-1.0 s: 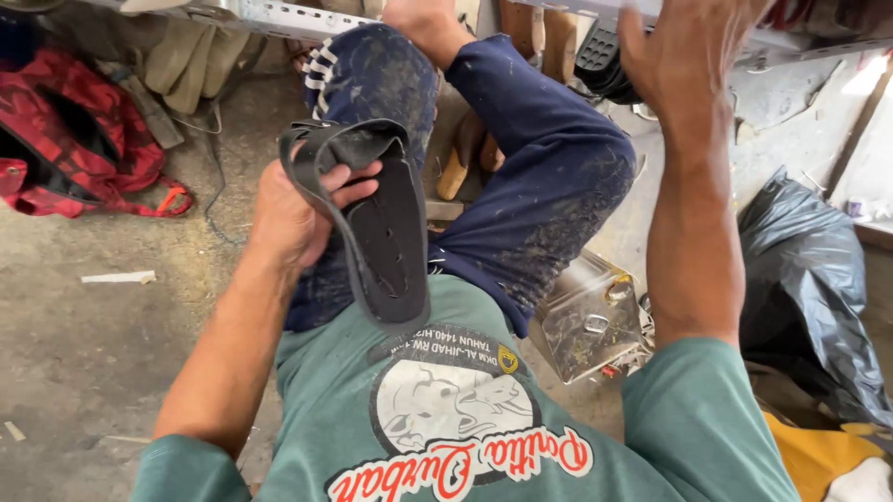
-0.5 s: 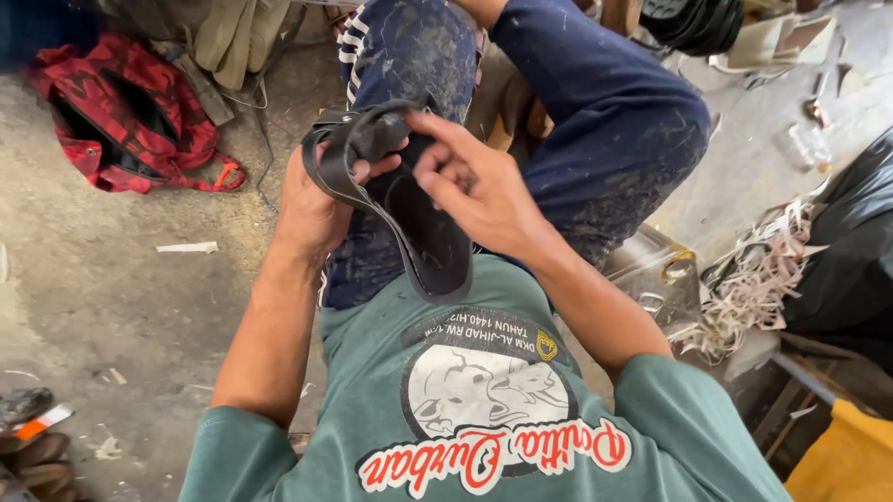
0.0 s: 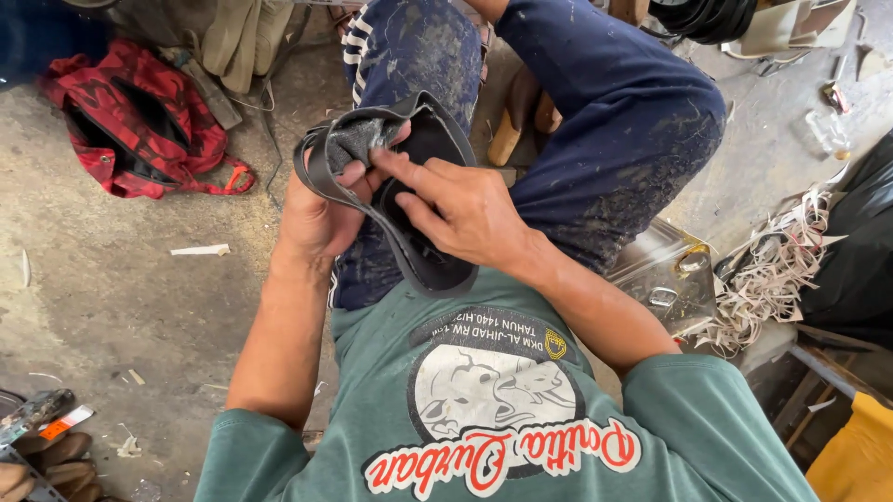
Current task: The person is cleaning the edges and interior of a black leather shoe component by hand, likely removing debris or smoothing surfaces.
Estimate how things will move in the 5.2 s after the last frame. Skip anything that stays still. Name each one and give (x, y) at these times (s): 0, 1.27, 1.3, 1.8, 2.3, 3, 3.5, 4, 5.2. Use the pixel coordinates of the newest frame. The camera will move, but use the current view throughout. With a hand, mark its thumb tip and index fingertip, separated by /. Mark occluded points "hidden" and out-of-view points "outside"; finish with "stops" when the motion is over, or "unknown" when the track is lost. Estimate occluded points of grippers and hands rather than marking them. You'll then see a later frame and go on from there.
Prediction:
black leather sandal upper: (402, 192) (405, 176) (404, 175) (394, 181) (390, 182) (397, 185) (414, 167) (412, 169) (405, 175)
left hand: (370, 164)/(371, 132) (310, 149)/(330, 112) (303, 142)/(324, 107) (321, 110)/(341, 82) (319, 102)/(345, 79) (329, 104)/(357, 82) (340, 81)/(362, 62) (344, 80)/(366, 54) (343, 86)/(375, 60)
right hand: (403, 190)/(375, 152) outside outside (369, 193)/(344, 146) (391, 199)/(369, 176) (400, 172)/(355, 142) unknown

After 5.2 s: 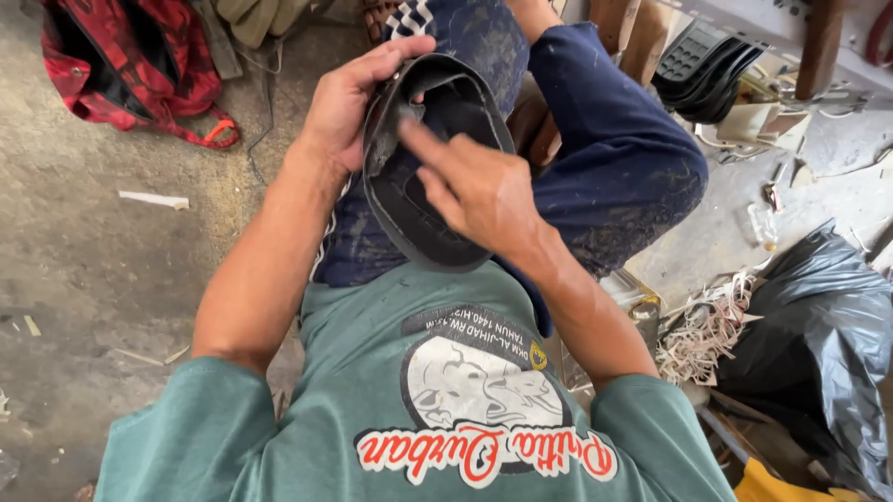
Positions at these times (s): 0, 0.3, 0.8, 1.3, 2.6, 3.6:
black leather sandal upper: (433, 162) (433, 160) (428, 164) (445, 134) (452, 167) (465, 160)
left hand: (398, 60)/(431, 45) (401, 59)/(429, 44) (392, 66)/(422, 52) (324, 83)/(393, 64) (432, 248)/(445, 276) (449, 251)/(452, 247)
right hand: (424, 167)/(408, 125) (420, 158)/(403, 104) (452, 138)/(448, 89) (527, 132)/(610, 73) (461, 240)/(495, 181) (472, 240)/(526, 193)

